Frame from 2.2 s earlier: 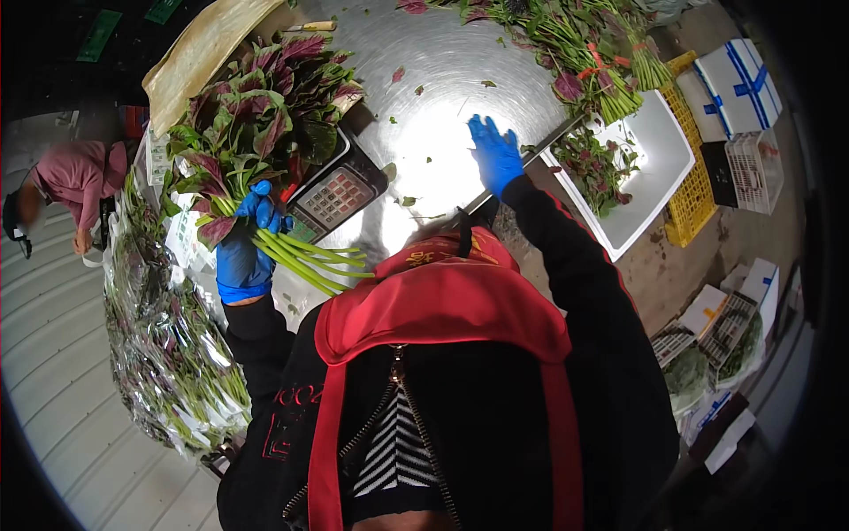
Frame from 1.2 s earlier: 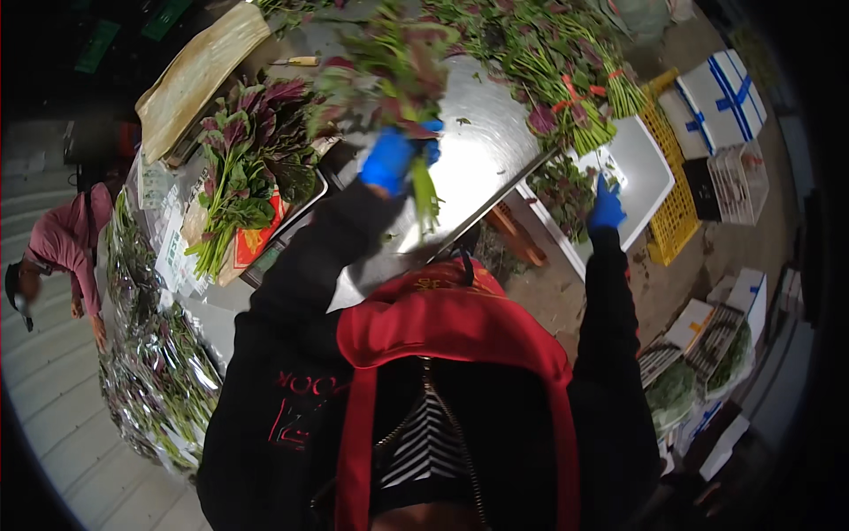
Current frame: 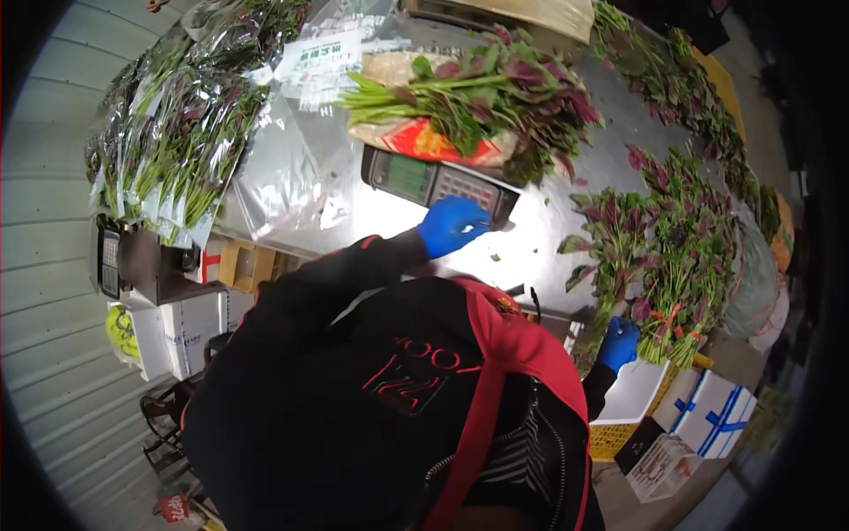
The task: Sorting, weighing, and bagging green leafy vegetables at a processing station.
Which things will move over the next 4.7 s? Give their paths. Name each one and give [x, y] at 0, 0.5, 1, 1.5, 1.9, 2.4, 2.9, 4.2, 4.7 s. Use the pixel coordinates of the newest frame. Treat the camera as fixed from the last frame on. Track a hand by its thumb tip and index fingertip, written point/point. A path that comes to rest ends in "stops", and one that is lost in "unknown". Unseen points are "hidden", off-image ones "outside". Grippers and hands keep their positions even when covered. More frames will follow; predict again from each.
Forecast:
bunch of amaranth with long green stems: [475, 101] [465, 100] [488, 105] [481, 123] [496, 121] [474, 119] [470, 125] stops
tan woven sack sheet with red logo: [438, 126] [426, 119] [440, 108] [464, 128] [495, 128] [460, 119] [453, 121] [436, 129] [435, 129]
left hand: [482, 234]/[484, 224] [400, 150]/[404, 133] [409, 123]/[412, 111] [411, 101]/[412, 94] [430, 76]/[426, 71] [423, 79]/[423, 76] [416, 88]/[418, 80] [385, 131]/[389, 107] [384, 204]/[384, 182]
right hand: [611, 323]/[620, 319] [437, 129]/[434, 65] [441, 130]/[427, 95] [485, 121]/[487, 111] [521, 81]/[521, 69] [452, 101]/[458, 84] [470, 83]/[477, 58] [453, 143]/[437, 110] [450, 143]/[435, 108]

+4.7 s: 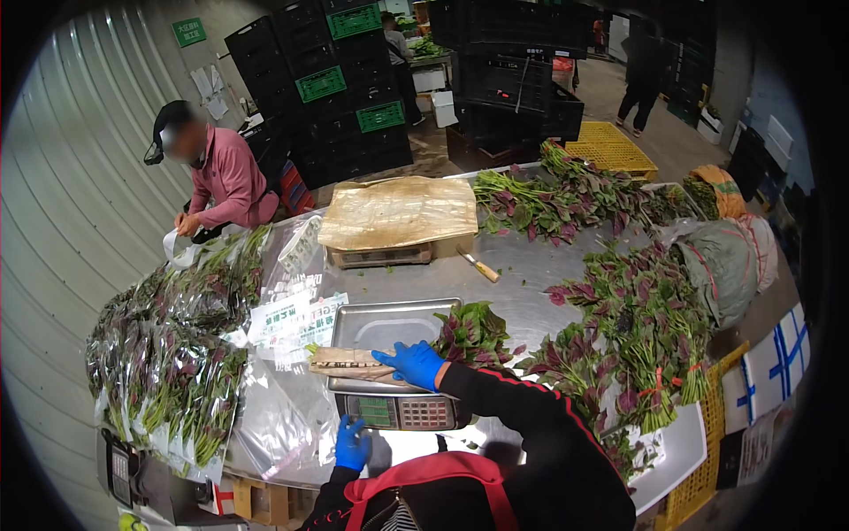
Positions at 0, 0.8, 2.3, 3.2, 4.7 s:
left hand: [365, 436]/[360, 420] [392, 442]/[387, 444] [396, 450]/[393, 452] [394, 451]/[393, 447] [379, 460]/[378, 455]
right hand: [397, 376]/[377, 354] [396, 378]/[378, 353] [398, 376]/[377, 352] [398, 377]/[378, 352] [414, 361]/[400, 336]

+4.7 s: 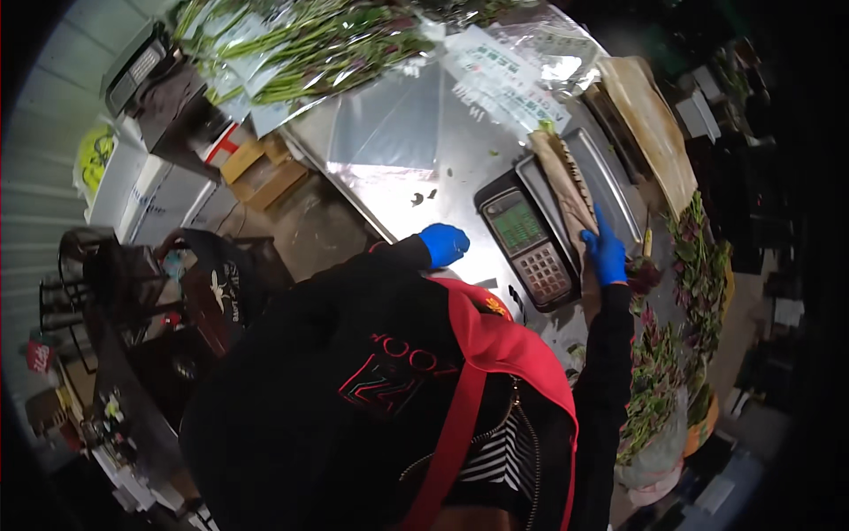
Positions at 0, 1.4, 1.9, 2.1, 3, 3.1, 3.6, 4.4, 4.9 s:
bunch of amaranth with long green stems: [586, 219] [519, 250] [496, 278] [494, 265] [482, 247] [477, 247] [468, 194] [448, 138] [449, 158]
tan woven sack sheet with red logo: [576, 206] [507, 234] [480, 263] [479, 251] [482, 245] [477, 246] [467, 196] [441, 142] [427, 144]
clear printed plastic vegetable bag: [431, 100] [431, 126] [442, 119] [451, 122] [437, 112] [446, 115] [455, 110] [444, 101] [448, 118]
left hand: [458, 259]/[458, 253] [430, 187]/[428, 186] [448, 145]/[444, 148] [457, 151]/[453, 150] [418, 135]/[404, 109] [402, 134]/[405, 135] [450, 169]/[450, 155] [422, 173]/[419, 142] [410, 174]/[410, 154]
right hand: [587, 235]/[599, 208] [516, 266]/[532, 250] [505, 293]/[511, 261] [507, 292]/[517, 260] [497, 237]/[488, 238] [487, 241]/[484, 242] [466, 183]/[481, 172] [454, 133]/[470, 103] [513, 151]/[516, 134]

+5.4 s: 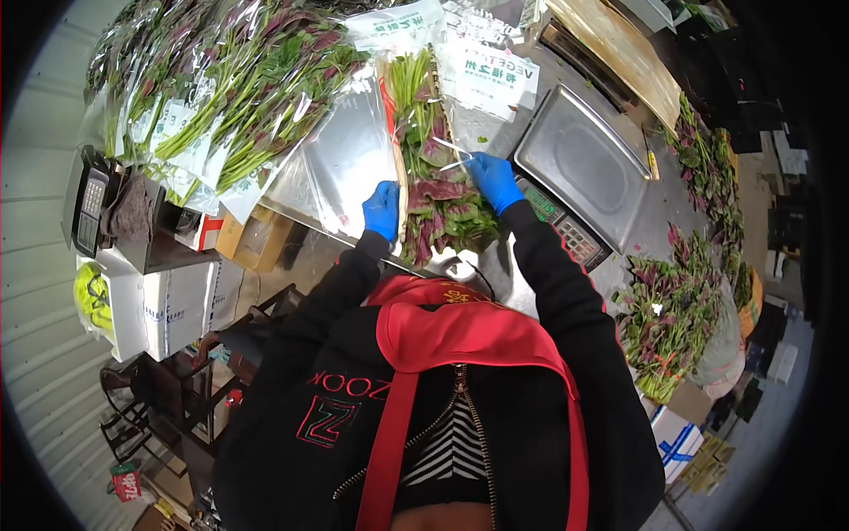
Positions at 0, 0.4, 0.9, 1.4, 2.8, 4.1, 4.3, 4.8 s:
bunch of amaranth with long green stems: [428, 157] [464, 51] [464, 9] [458, 19] [428, 46] [451, 82] stops
tan woven sack sheet with red logo: [402, 157] [450, 94] [458, 42] [438, 58] [437, 26] [769, 190] [758, 159] [607, 163]
clear printed plastic vegetable bag: [418, 126] [450, 81] [463, 3] [457, 9] [433, 41] [453, 81] stops
left hand: [393, 186]/[393, 182] [373, 34]/[362, 57] outside outside [428, 32]/outside [392, 165]/[411, 150] [391, 160]/[386, 146] [417, 176]/[415, 181]
right hand: [467, 164]/[467, 157] [547, 61]/[533, 62] outside outside/[625, 5] outside unknown

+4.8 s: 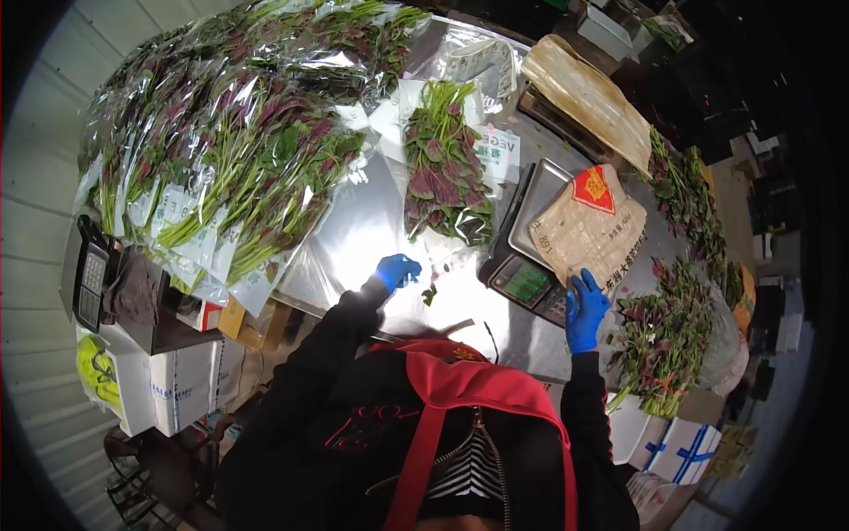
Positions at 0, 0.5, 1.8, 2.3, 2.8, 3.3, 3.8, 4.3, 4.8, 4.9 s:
bunch of amaranth with long green stems: [446, 165] [446, 165] [446, 165] [446, 165] [425, 177] [429, 171] [429, 170] [429, 166] [425, 181] [425, 181]
clear printed plastic vegetable bag: [444, 167] [441, 179] [439, 179] [433, 184] [422, 184] [427, 177] [429, 173] [428, 171] [423, 185] [423, 185]
left hand: [417, 260]/[415, 265] [410, 257]/[417, 262] [404, 265]/[410, 272] [378, 263]/[384, 269] [354, 258]/[359, 258] [365, 256]/[387, 242] [365, 231]/[375, 229] [361, 224]/[369, 223] [343, 252]/[349, 241] [339, 249]/[345, 247]
right hand: [574, 291]/[579, 277] [458, 285]/[454, 272] [428, 293]/[432, 293] [568, 430]/[583, 426] [450, 276]/[442, 267] [465, 281]/[463, 275] [468, 258]/[468, 258] [465, 248]/[461, 244] [470, 298]/[466, 285] [475, 305]/[476, 295]

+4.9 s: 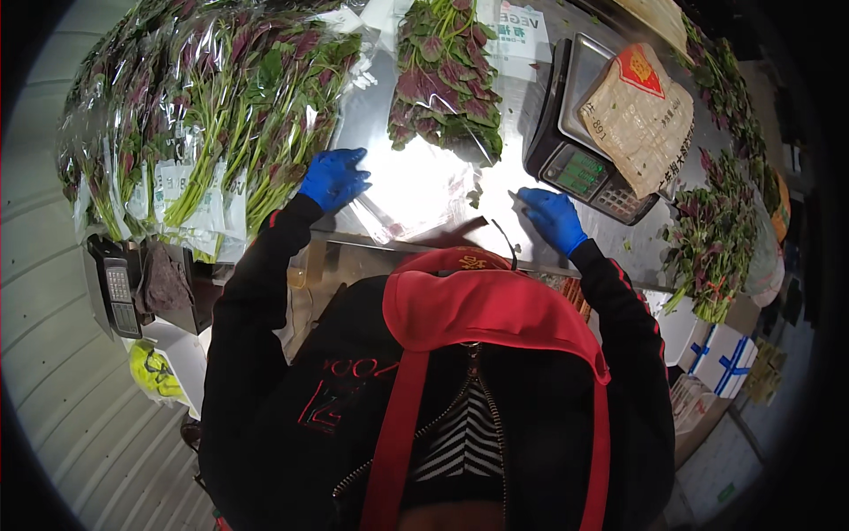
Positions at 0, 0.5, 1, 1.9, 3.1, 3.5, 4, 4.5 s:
bunch of amaranth with long green stems: [446, 70] [447, 73] [453, 88] [451, 68] [449, 65] [459, 71] [429, 60] [188, 0]
clear printed plastic vegetable bag: [444, 76] [447, 79] [452, 93] [451, 71] [448, 65] [457, 71] [426, 62] [188, 4]
left hand: [362, 166]/[368, 161] [387, 152]/[396, 160] [373, 187]/[377, 185] [394, 137]/[403, 146] [393, 84]/[377, 82] [449, 34]/[443, 52] [420, 12]/[421, 13] [138, 40]/[139, 40]
right hand: [528, 204]/[527, 191] [503, 161]/[500, 160] [525, 203]/[520, 200] [507, 148]/[501, 160] [511, 150]/[519, 128] [526, 166]/[525, 154] [543, 166]/[537, 156] [548, 177]/[542, 167]

